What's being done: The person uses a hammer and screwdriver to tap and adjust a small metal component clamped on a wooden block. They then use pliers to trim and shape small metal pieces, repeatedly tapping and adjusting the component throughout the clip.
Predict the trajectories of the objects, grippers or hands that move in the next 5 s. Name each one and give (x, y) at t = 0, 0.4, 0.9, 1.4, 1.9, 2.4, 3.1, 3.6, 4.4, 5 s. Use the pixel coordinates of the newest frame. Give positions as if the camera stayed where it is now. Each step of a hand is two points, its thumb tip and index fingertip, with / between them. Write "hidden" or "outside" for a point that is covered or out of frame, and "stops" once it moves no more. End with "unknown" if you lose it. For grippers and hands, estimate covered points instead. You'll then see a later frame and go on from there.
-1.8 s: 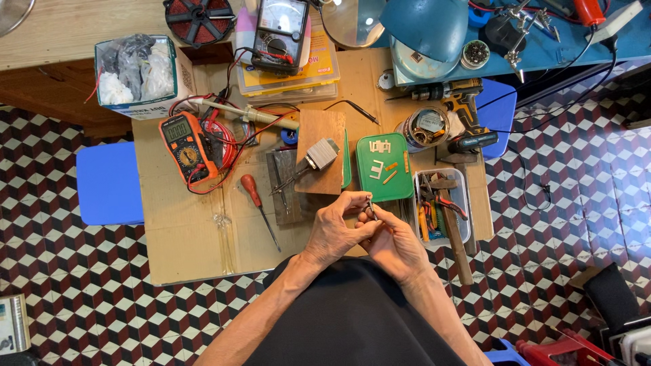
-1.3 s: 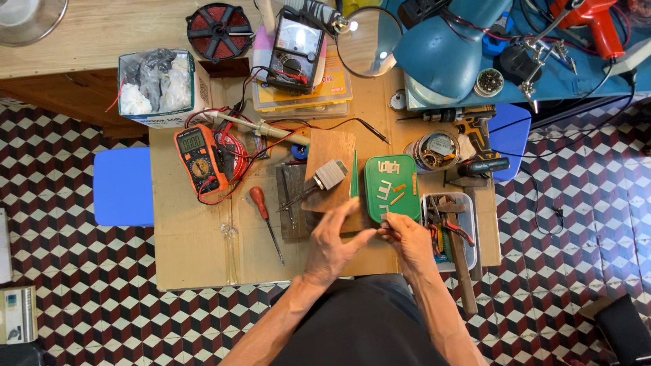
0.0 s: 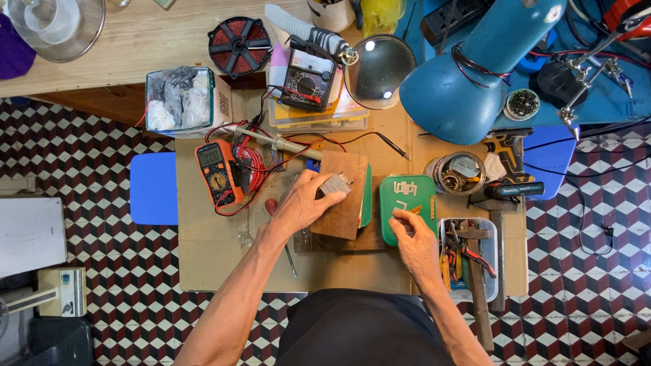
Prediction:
hammer with wooden handle: (477, 285) (477, 285) (477, 285) (477, 285) (489, 261) (438, 251) (335, 213) (334, 214) (332, 223) (340, 221)
small E-shaped metal plate: (403, 215) (408, 228) stops
red-handled pliers: (476, 256) (476, 256) (478, 256) (452, 264) stops
left hand: (340, 198)/(331, 176) (347, 194)/(333, 173) (346, 204)/(331, 172) (343, 207)/(330, 180) (342, 207)/(327, 182) (342, 206)/(326, 180) (342, 202)/(325, 186) (342, 203)/(327, 188) (349, 204)/(327, 186) (342, 212)/(323, 183)
right hand: (393, 221)/(395, 213) (482, 257)/(484, 255) (479, 273)/(497, 263) (454, 267)/(464, 270) (482, 263)/(494, 255) (433, 248)/(441, 237) (351, 218)/(352, 192) (347, 217)/(349, 192) (346, 224)/(348, 202) (353, 223)/(356, 203)

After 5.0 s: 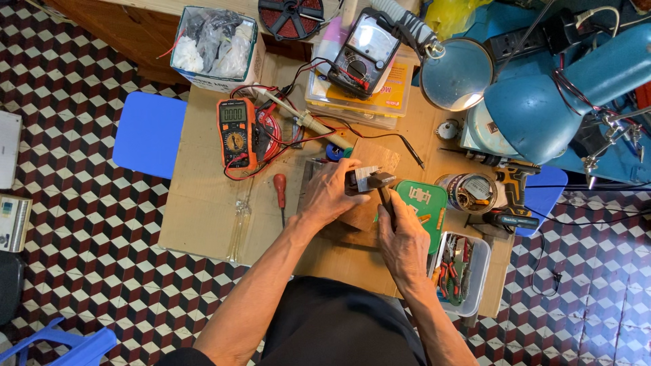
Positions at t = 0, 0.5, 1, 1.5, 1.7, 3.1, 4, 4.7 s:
small transformer with laminated metal core: (363, 179) (372, 182) (375, 181) (374, 181) (374, 180) (378, 186) (370, 187) (368, 188)
hammer with wooden handle: (388, 203) (450, 269) (455, 287) (450, 285) (459, 284) (430, 243) (395, 201) (388, 201)
left hand: (368, 197)/(356, 164) (354, 190)/(362, 163) (364, 191)/(379, 168) (363, 188)/(373, 168) (362, 188)/(371, 167) (379, 204)/(376, 169) (380, 195)/(372, 175) (378, 200)/(366, 174)
right hand: (382, 210)/(390, 192) (442, 269)/(455, 255) (452, 286)/(458, 277) (447, 285)/(454, 277) (455, 283)/(471, 276) (425, 248)/(439, 226) (392, 210)/(400, 188) (381, 207)/(390, 186)

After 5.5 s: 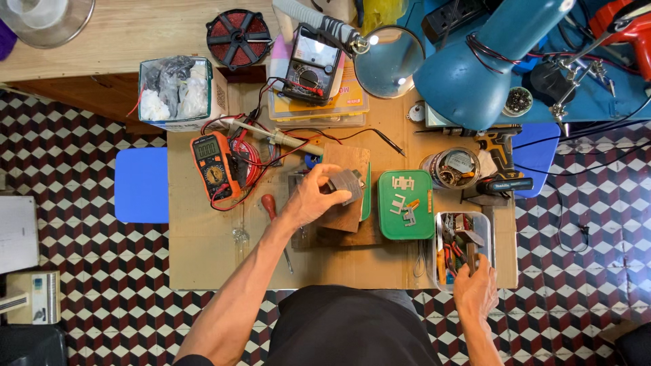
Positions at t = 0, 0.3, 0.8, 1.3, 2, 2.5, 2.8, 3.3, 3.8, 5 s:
hammer with wooden handle: (472, 264) (457, 255) stops
small E-shaped metal plate: (409, 218) (409, 218) (409, 218) (409, 218) (409, 218) (409, 218) (409, 218) (411, 212) hidden (372, 246)
small E-shaped metal plate: (398, 204) (398, 204) (398, 204) (398, 204) (398, 204) (398, 204) (398, 204) (398, 204) (397, 200) (368, 253)
left hand: (346, 196)/(339, 171) (343, 187)/(340, 171) (339, 204)/(340, 167) (345, 199)/(343, 174) (348, 200)/(345, 172) (347, 200)/(340, 172) (346, 200)/(340, 173) (346, 198)/(343, 170) (341, 202)/(345, 173) (353, 255)/(360, 241)
right hand: (466, 266)/(482, 254) (385, 227)/(401, 189) (349, 201)/(349, 162) (416, 247)/(435, 221) (400, 271)/(413, 251) (389, 274)/(398, 257) (386, 271)/(394, 255) (403, 216)/(409, 202) (393, 210)/(404, 194) (379, 242)/(377, 230)

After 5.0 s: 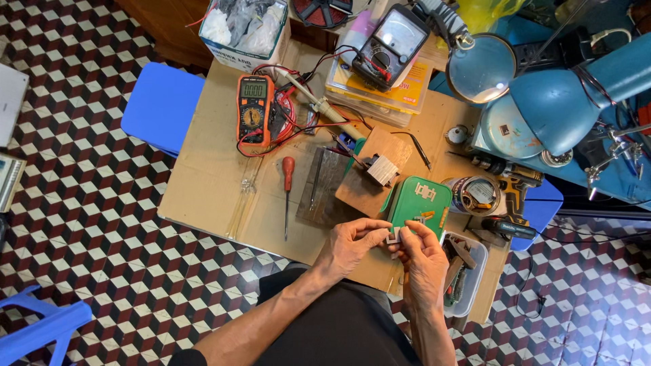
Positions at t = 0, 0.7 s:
small E-shaped metal plate: (396, 235) (406, 243)
small E-shaped metal plate: (394, 238) (407, 247)
left hand: (384, 233)/(389, 225) (395, 245)/(399, 242)
right hand: (408, 231)/(406, 222) (418, 243)/(419, 233)

